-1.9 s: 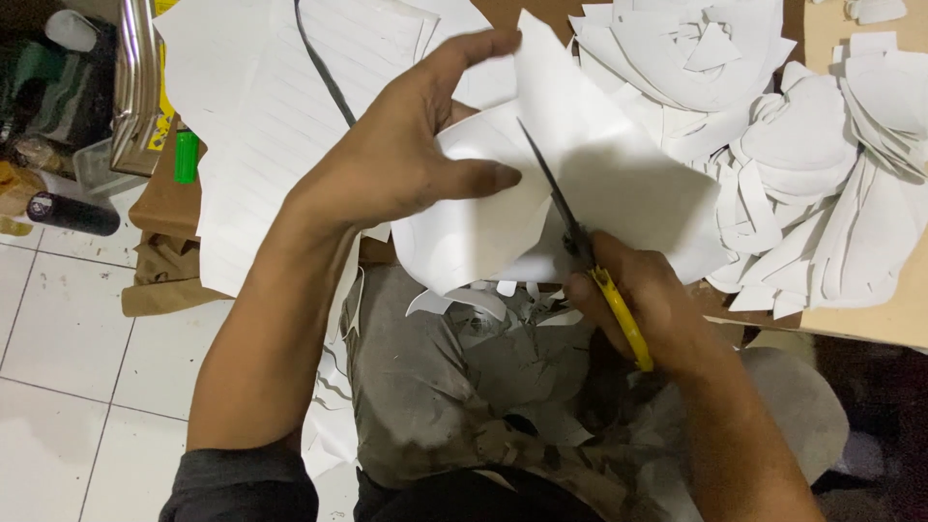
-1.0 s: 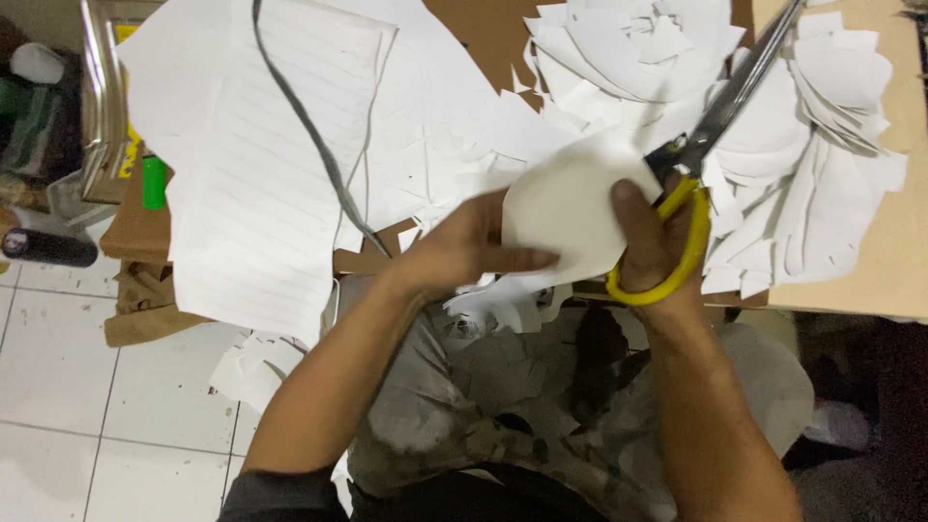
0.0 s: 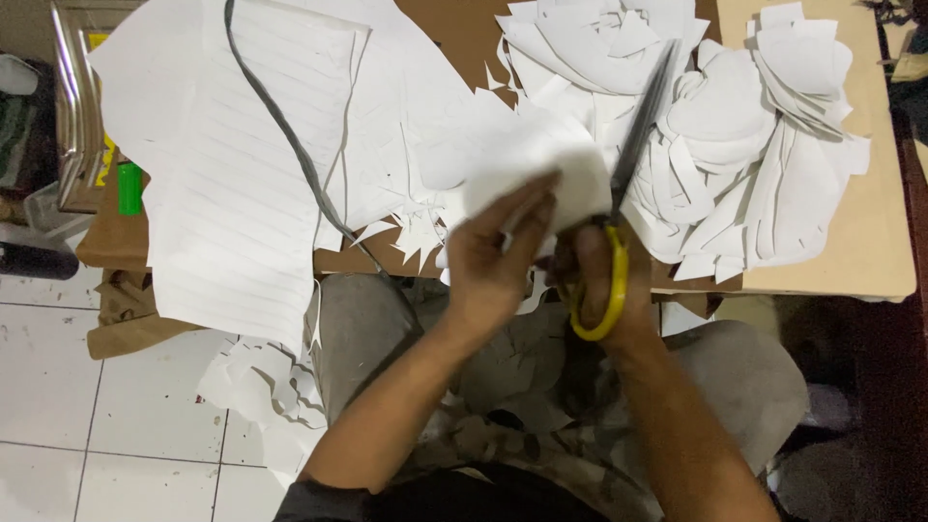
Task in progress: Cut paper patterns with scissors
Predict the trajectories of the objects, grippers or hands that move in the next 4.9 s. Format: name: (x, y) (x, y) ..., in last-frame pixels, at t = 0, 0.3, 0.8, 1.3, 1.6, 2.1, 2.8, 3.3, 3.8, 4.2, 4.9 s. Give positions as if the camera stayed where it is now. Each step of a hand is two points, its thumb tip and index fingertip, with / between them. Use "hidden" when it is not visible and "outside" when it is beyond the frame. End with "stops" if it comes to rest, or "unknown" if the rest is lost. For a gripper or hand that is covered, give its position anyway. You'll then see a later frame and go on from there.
yellow-handled scissors: (612, 220) (558, 246) (561, 250) (573, 230) (559, 250) (545, 263) (547, 264) (555, 251) (546, 260) (519, 291) (519, 293)
small white paper pattern piece: (548, 181) (497, 107) (522, 118) (529, 130) (471, 135) (476, 148) (474, 141) (489, 164) (461, 182) (424, 223) (427, 193)
left hand: (548, 209)/(554, 172) (523, 159)/(483, 94) (547, 165)/(499, 101) (561, 186)/(533, 116) (495, 149)/(473, 128) (495, 186)/(439, 92) (493, 175)/(436, 95) (511, 205)/(469, 119) (448, 169)/(427, 112) (432, 198)/(424, 128) (441, 210)/(435, 126)
right hand: (550, 218)/(568, 220) (540, 270)/(522, 240) (544, 250)/(531, 255) (569, 232)/(540, 247) (543, 272)/(538, 295) (530, 296)/(509, 287) (527, 287)/(518, 289) (530, 277)/(521, 276) (525, 288)/(523, 294) (509, 321)/(499, 318) (508, 318)/(484, 294)

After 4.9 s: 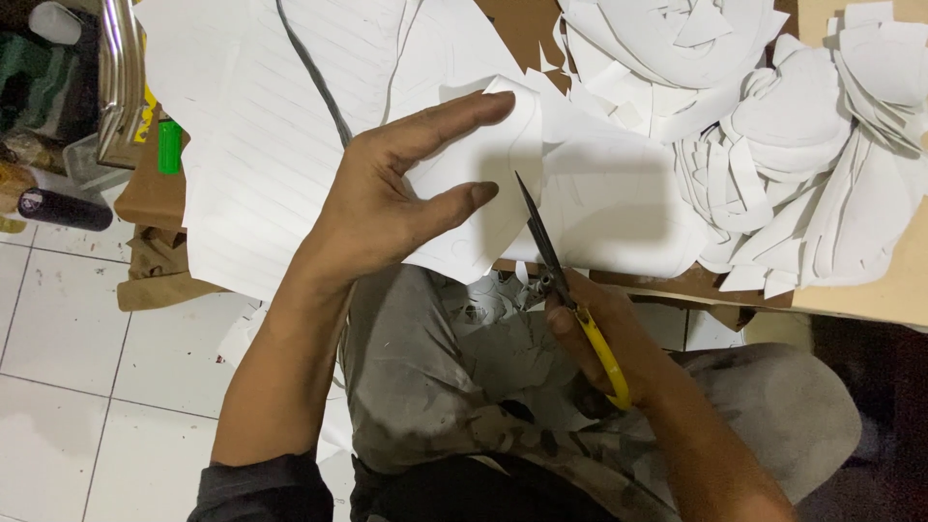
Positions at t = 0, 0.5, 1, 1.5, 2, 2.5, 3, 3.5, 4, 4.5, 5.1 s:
yellow-handled scissors: (561, 287) (563, 286) (574, 276) (584, 278) (598, 297) (576, 206) (552, 203) (582, 237) (585, 279) (577, 298) (578, 293)
small white paper pattern piece: (486, 174) (479, 173) (510, 232) (527, 237) (531, 243) (563, 245) (547, 241) (562, 258) (535, 250) (506, 216) (519, 210)
left hand: (497, 193)/(503, 102) (491, 183)/(496, 104) (520, 216)/(547, 127) (538, 216)/(546, 123) (529, 206)/(539, 108) (541, 207)/(522, 119) (527, 191)/(492, 114) (557, 209)/(540, 136) (540, 232)/(537, 141) (508, 232)/(525, 184) (528, 243)/(550, 160)
right hand: (549, 312)/(522, 284) (552, 307)/(525, 278) (560, 311)/(538, 243) (568, 301)/(546, 306) (559, 314)/(543, 303) (564, 292)/(556, 297) (589, 265)/(587, 278) (575, 268)/(576, 305) (585, 268)/(592, 340) (569, 327)/(585, 328) (578, 327)/(563, 323)

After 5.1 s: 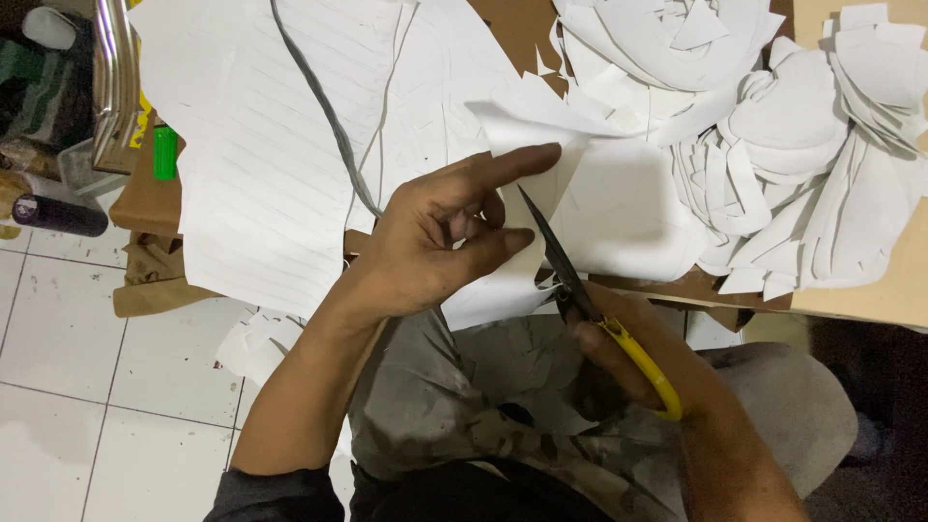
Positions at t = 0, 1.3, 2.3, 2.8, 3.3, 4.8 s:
small white paper pattern piece: (515, 210) (481, 159) (479, 158) (469, 132) (466, 111) (503, 122)
left hand: (525, 243)/(546, 161) (518, 219)/(500, 160) (521, 213)/(487, 152) (514, 210)/(479, 139) (498, 220)/(477, 139) (523, 228)/(512, 159)
right hand: (575, 326)/(560, 322) (575, 331)/(577, 350) (561, 319)/(554, 323) (566, 331)/(571, 337) (568, 340)/(585, 345) (584, 325)/(582, 351)

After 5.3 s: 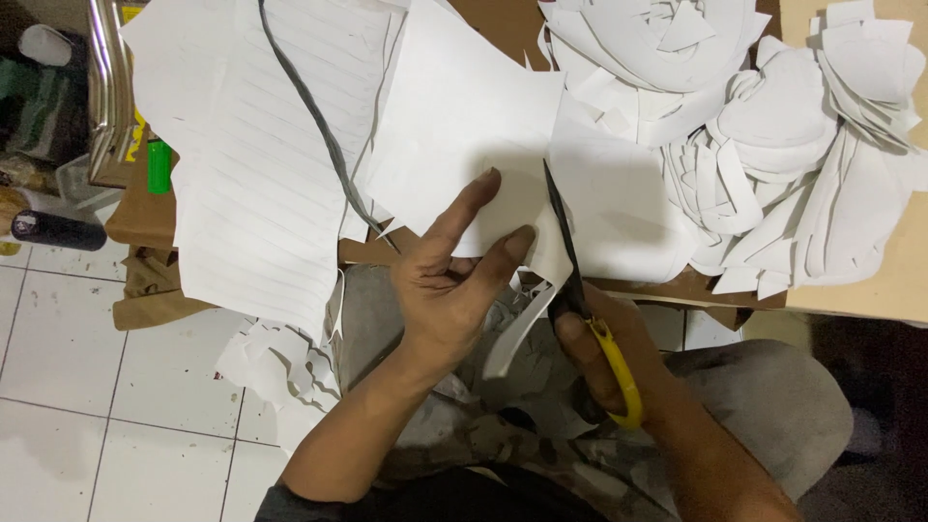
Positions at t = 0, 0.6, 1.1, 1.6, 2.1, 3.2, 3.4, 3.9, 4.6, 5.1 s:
yellow-handled scissors: (576, 287) (568, 286) (586, 288) (560, 287) (565, 286) (610, 264) (648, 255) (589, 300) (559, 320) (562, 315)
small white paper pattern piece: (467, 130) (467, 144) (494, 152) (464, 153) (479, 170) (525, 257) (540, 302) (465, 260) stops
left hand: (521, 245)/(488, 182) (520, 245)/(492, 187) (541, 258)/(519, 199) (471, 233)/(438, 156) (478, 247)/(460, 175) (505, 292)/(514, 266) (528, 306)/(532, 239) (476, 247)/(454, 226) (470, 240)/(459, 219) (467, 238)/(453, 220)
right hand: (563, 321)/(537, 310) (546, 315)/(528, 290) (560, 299)/(538, 287) (544, 323)/(532, 304) (551, 313)/(527, 285) (589, 288)/(570, 313) (585, 285)/(586, 275) (571, 330)/(559, 295) (542, 356)/(542, 325) (549, 345)/(561, 343)

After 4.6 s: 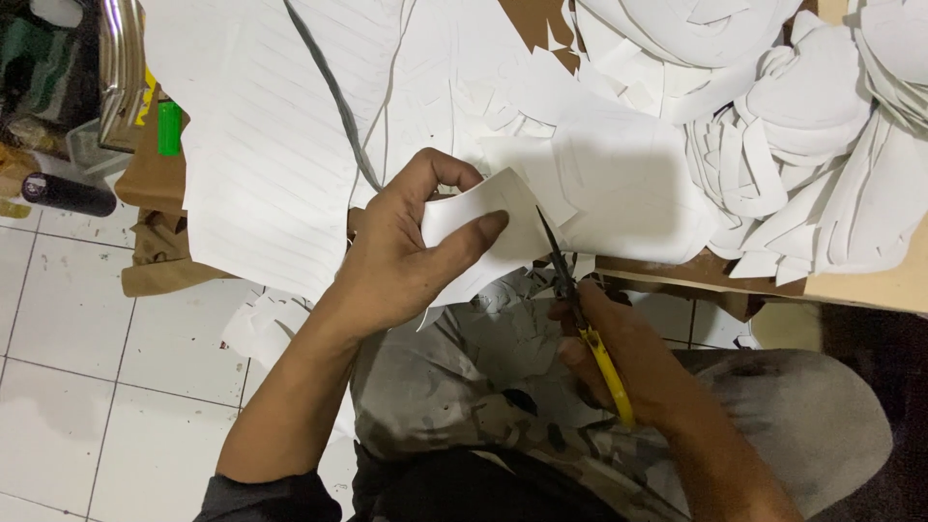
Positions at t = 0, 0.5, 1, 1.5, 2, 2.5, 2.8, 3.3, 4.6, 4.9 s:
yellow-handled scissors: (576, 307) (578, 302) (574, 288) (805, 246) (819, 215) (841, 169) (833, 180) (812, 226) (737, 212) (715, 290)
small white paper pattern piece: (486, 239) (483, 240) (496, 252) (398, 179) (274, 192) hidden hidden hidden hidden hidden
large white paper sheet: (626, 181) (626, 181) (626, 181) (626, 181) (626, 181) (626, 181) (626, 181) (547, 136) (526, 192) (529, 190)
left hand: (494, 219)/(482, 197) (491, 217)/(477, 198) (508, 241)/(492, 225) (366, 179)/(369, 169) (224, 177)/(221, 167) (302, 243)/(289, 222) (500, 224)/(476, 171) (418, 28)/(390, 35) (490, 219)/(481, 174) (490, 212)/(488, 177)
right hand: (558, 342)/(557, 312) (564, 332)/(575, 331) (560, 319)/(568, 319) (776, 258)/(768, 267) unknown

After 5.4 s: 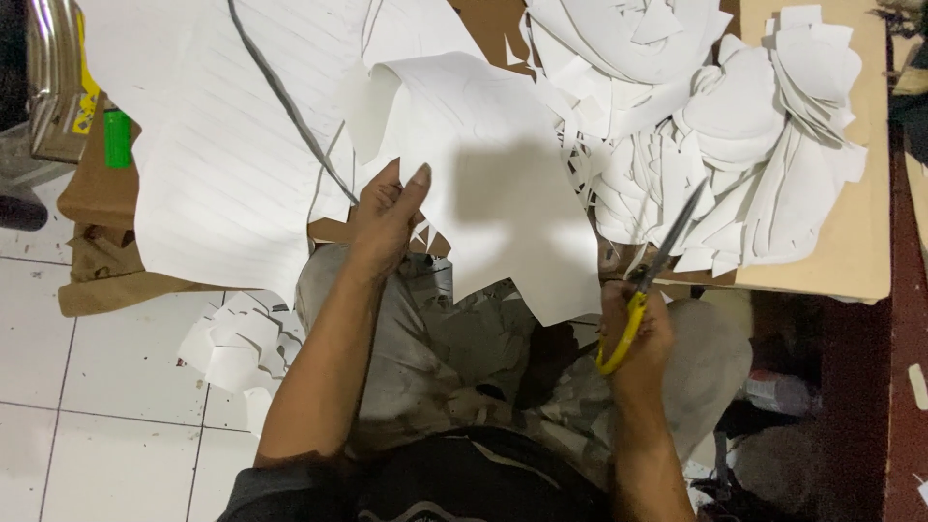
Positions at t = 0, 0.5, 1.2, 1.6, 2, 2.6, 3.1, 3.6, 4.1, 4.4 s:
yellow-handled scissors: (642, 281) (595, 344) (567, 331) (575, 326) (574, 325) (564, 334) (567, 328) (564, 324) (551, 336) (551, 339)
large white paper sheet: (493, 174) (501, 177) (562, 174) (560, 176) (563, 184) (535, 209) (529, 220) (511, 222) (483, 179) (489, 211)
left hand: (421, 179)/(427, 170) (532, 249)/(468, 262) (557, 248)/(554, 219) (557, 259)/(550, 216) (548, 259)/(534, 210) (519, 262)/(515, 210) (530, 279)/(529, 242) (522, 285)/(519, 234) (449, 256)/(462, 170) (471, 242)/(467, 199)
right hand: (607, 292)/(597, 297) (564, 354)/(567, 373) (553, 357)/(521, 338) (559, 347)/(534, 357) (552, 351)/(552, 370) (549, 353)/(547, 372) (545, 349)/(532, 322) (550, 355)/(533, 346) (535, 361)/(542, 380) (535, 359)/(539, 379)

